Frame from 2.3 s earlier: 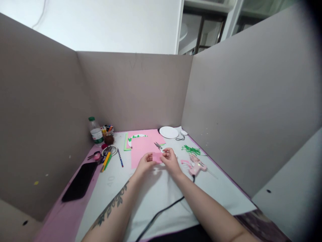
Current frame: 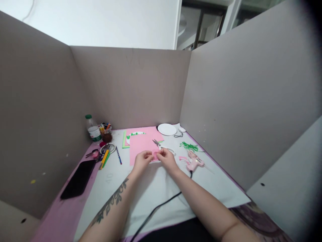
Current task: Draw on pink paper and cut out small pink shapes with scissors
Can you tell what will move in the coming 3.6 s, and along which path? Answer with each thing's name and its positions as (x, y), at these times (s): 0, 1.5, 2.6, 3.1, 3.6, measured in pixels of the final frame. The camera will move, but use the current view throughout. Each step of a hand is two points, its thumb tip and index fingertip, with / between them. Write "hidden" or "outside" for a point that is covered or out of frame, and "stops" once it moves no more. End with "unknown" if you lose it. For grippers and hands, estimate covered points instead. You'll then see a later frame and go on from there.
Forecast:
small pink paper piece: (155, 155) (155, 156) (153, 156) (143, 153) (140, 151)
left hand: (153, 157)/(153, 154) (154, 157)/(152, 155) (154, 160)/(153, 157) (146, 155)/(145, 155) (143, 151)/(141, 151)
right hand: (157, 154)/(159, 155) (157, 155)/(159, 153) (157, 157)/(158, 151) (163, 154)/(167, 151) (159, 155)/(159, 156)

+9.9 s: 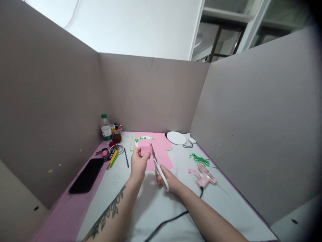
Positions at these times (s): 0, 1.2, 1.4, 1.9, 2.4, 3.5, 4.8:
right hand: (156, 179)/(157, 176) (156, 178)/(157, 176) (156, 177)/(157, 176) (162, 175)/(157, 176) (162, 175)/(155, 175) (157, 177)/(157, 175) (160, 181)/(160, 176)

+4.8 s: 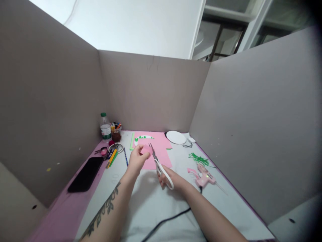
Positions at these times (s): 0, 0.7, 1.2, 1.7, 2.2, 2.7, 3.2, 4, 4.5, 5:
right hand: (159, 180)/(159, 175) (153, 176)/(153, 174) (153, 177)/(154, 175) (155, 174)/(154, 175) (155, 176)/(155, 175) (156, 176)/(156, 174) (156, 176)/(156, 174) (157, 178)/(158, 174) (160, 180)/(159, 175) (156, 178)/(158, 174)

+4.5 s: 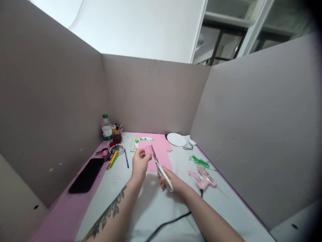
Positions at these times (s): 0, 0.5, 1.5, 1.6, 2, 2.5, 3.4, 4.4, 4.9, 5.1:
right hand: (161, 182)/(160, 177) (157, 180)/(159, 177) (166, 176)/(158, 182) (167, 176)/(159, 183) (166, 177)/(157, 180) stops

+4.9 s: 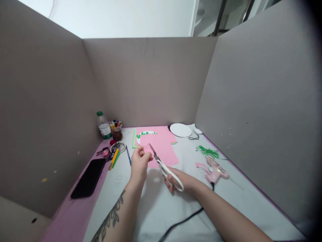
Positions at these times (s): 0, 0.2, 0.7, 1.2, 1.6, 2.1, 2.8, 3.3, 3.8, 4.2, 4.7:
white-handled scissors: (162, 165) (162, 164) (163, 164) (163, 163) (163, 163) (164, 163) (167, 163) (171, 166) stops
left hand: (151, 154)/(147, 149) (151, 155)/(147, 149) (151, 155)/(148, 149) (154, 155)/(151, 151) (153, 155)/(151, 151) (154, 156)/(150, 151) (154, 159)/(152, 153) (153, 162)/(150, 151) (151, 159)/(148, 149) (151, 159)/(148, 150) (149, 158)/(145, 149)
right hand: (169, 176)/(164, 179) (169, 176)/(164, 179) (167, 179)/(166, 177) (166, 180)/(167, 176) (167, 180)/(167, 177) (170, 177)/(168, 177) (174, 181)/(173, 177) (187, 182)/(180, 177) (188, 182)/(182, 177) (186, 183)/(180, 178) (186, 183)/(181, 179)

